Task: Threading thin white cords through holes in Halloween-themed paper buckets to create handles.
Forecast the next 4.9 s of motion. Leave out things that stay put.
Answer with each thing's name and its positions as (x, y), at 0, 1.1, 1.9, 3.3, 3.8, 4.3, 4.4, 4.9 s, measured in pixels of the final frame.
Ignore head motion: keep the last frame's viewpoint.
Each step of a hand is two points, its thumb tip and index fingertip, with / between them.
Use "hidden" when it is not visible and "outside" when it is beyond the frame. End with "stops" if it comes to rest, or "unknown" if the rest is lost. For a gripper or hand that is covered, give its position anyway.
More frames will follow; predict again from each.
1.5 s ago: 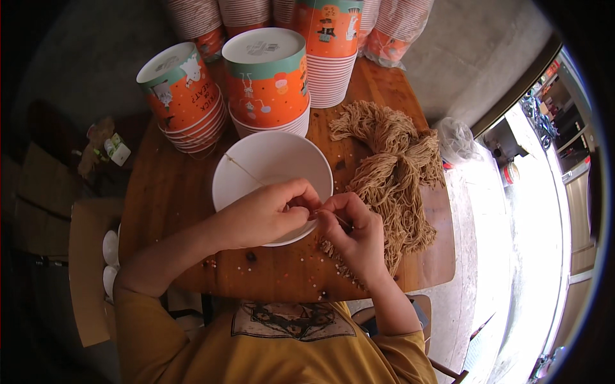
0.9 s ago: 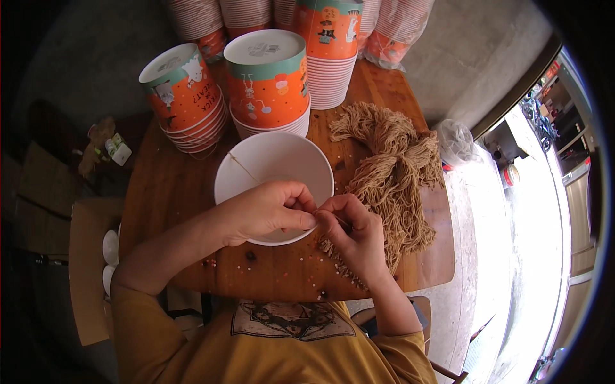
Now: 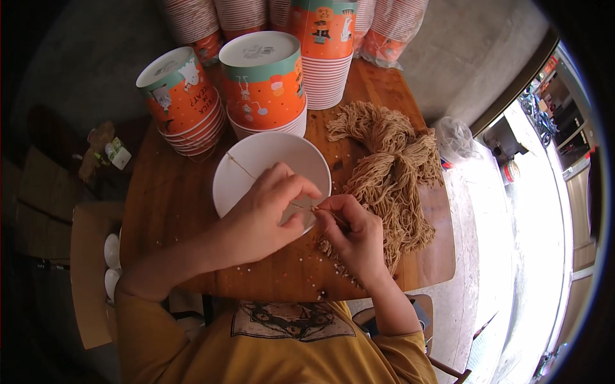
thin beige cord: (296, 204) (264, 181) (260, 178) (265, 179) stops
left hand: (301, 216)/(313, 198) (303, 215)/(305, 207) (311, 212)/(309, 185) stops
right hand: (318, 215)/(325, 210) (318, 218)/(324, 213) (324, 213)/(330, 210) (332, 216)/(326, 214) (330, 216)/(327, 212) (324, 225)/(332, 214) (324, 224)/(331, 216) (339, 213)/(324, 215)

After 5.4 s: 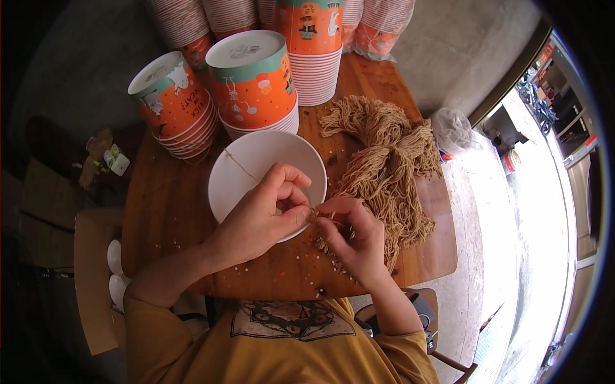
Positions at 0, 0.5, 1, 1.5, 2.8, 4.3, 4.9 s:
orange Halloween paper bucket: (267, 184) (269, 184) (267, 184) (267, 184) (265, 182) (287, 184) (285, 179)
thin beige cord: (257, 180) (264, 187) (253, 177) (258, 180) (253, 176) (284, 185) (287, 180)
left hand: (305, 211)/(304, 187) (310, 222)/(314, 191) (298, 216)/(300, 210) (303, 215)/(302, 211) (304, 211)/(300, 208) (265, 213)/(258, 210) (259, 226)/(254, 214)
right hand: (320, 219)/(323, 210) (320, 214)/(321, 210) (324, 215)/(322, 211) (332, 208)/(326, 207) (319, 216)/(326, 206) (293, 188)/(297, 183) (306, 169)/(309, 165)

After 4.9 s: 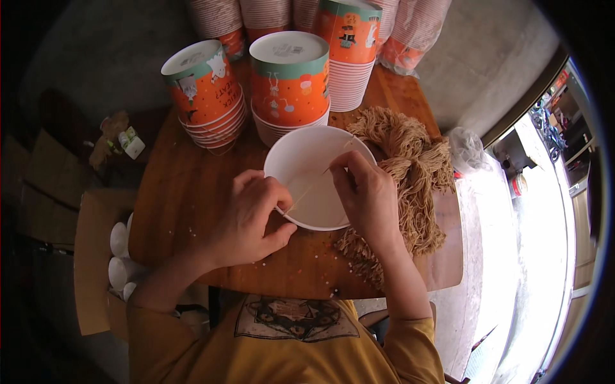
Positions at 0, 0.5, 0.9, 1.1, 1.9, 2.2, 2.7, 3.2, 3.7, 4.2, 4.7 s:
orange Halloween paper bucket: (319, 179) (318, 177) (317, 178) (314, 182) (145, 143) (189, 42) (194, 70) (203, 75) stops
orange Halloween paper bucket: (289, 82) (289, 82) (289, 82) (289, 82) (289, 82) (289, 82) (289, 82) (289, 82) (286, 74) (298, 18) (333, 121)
left hand: (286, 222)/(285, 209) (275, 224)/(282, 205) (287, 227)/(288, 219) (277, 227)/(281, 221) (123, 109)/(136, 101) (128, 108)/(139, 99) (160, 102)/(162, 92) (189, 101)/(179, 87) (273, 135)/(243, 104) (253, 83)/(246, 61) (275, 145)/(285, 108)
right hand: (338, 171)/(341, 168) (336, 172)/(339, 170) (335, 170)/(339, 168) (340, 170)/(342, 167) (209, 131)/(209, 132) (221, 68)/(220, 77) (235, 94)/(232, 103) (249, 154)/(247, 151) (304, 74)/(309, 54) (364, 46)/(379, 29) (362, 193)/(363, 178)

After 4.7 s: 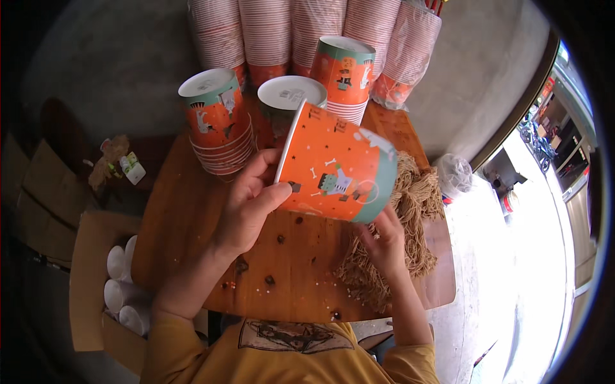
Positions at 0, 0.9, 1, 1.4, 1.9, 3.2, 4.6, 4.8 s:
orange Halloween paper bucket: (333, 163) (291, 207) (290, 209) (283, 209) (284, 198) (282, 197) (280, 198) (278, 201)
thin beige cord: hidden hidden hidden hidden hidden (347, 239) (322, 241) (312, 235)
left hand: (285, 185)/(292, 151) (255, 204)/(270, 190) (257, 207)/(272, 195) (270, 216)/(277, 214) (299, 233)/(299, 230) (342, 249)/(350, 240) (293, 239)/(293, 225) (287, 238)/(296, 222)
right hand: (358, 224)/(358, 211) (337, 232)/(325, 235) (337, 230)/(324, 236) (329, 232)/(317, 240) (309, 253)/(307, 234) (350, 240)/(352, 229) (322, 245)/(328, 247) (316, 240)/(321, 236)

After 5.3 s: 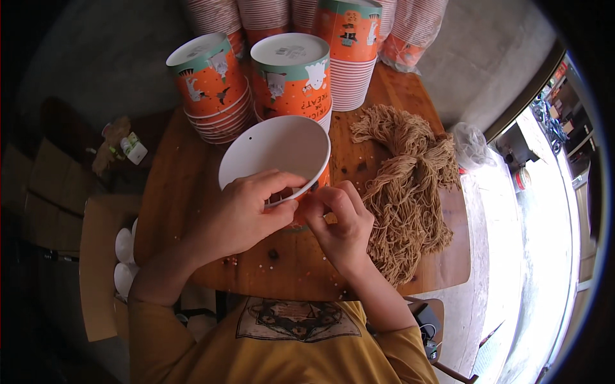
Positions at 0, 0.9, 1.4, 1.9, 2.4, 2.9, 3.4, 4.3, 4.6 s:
orange Halloween paper bucket: (276, 169) (275, 174) (277, 172) (280, 176) (261, 185) (232, 195) (263, 184) (267, 182) (268, 181)
thin beige cord: (307, 194) (321, 204) (316, 187) (325, 194) (311, 191) (276, 201) (320, 188) (316, 192) (320, 194)
left hand: (288, 205)/(303, 185) (312, 197)/(307, 191) (310, 195)/(317, 171) (329, 194)/(332, 193) (308, 198)/(312, 191) (272, 195)/(280, 194) (311, 194)/(313, 200) (310, 195)/(316, 190) (312, 202)/(316, 190)
right hand: (311, 203)/(317, 198) (322, 209)/(329, 202) (318, 193)/(317, 193) (340, 196)/(333, 190) (319, 173)/(306, 173) (261, 183)/(251, 183) (319, 152)/(310, 157) (331, 202)/(328, 197) (354, 186)/(349, 178)

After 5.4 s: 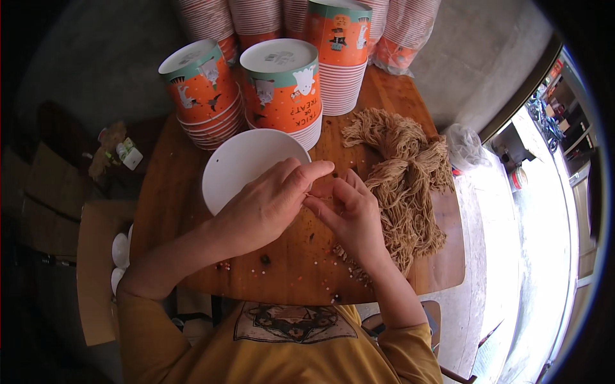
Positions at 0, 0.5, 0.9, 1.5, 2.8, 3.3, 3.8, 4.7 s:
thin beige cord: (315, 196) (305, 195) (298, 191) (300, 197) (309, 192) (308, 192) (309, 195) (307, 200)
left hand: (301, 196)/(326, 167) (299, 195)/(326, 163) (286, 190)/(306, 163) (295, 198)/(291, 194) (302, 196)/(301, 185) (303, 192)/(306, 178) (304, 199)/(309, 181) (300, 206)/(295, 201)
right hand: (310, 206)/(319, 191) (307, 201)/(315, 198) (307, 199)/(314, 197) (306, 203)/(315, 199) (317, 191)/(316, 195) (315, 200)/(317, 188) (313, 202)/(320, 194) (315, 208)/(321, 199)

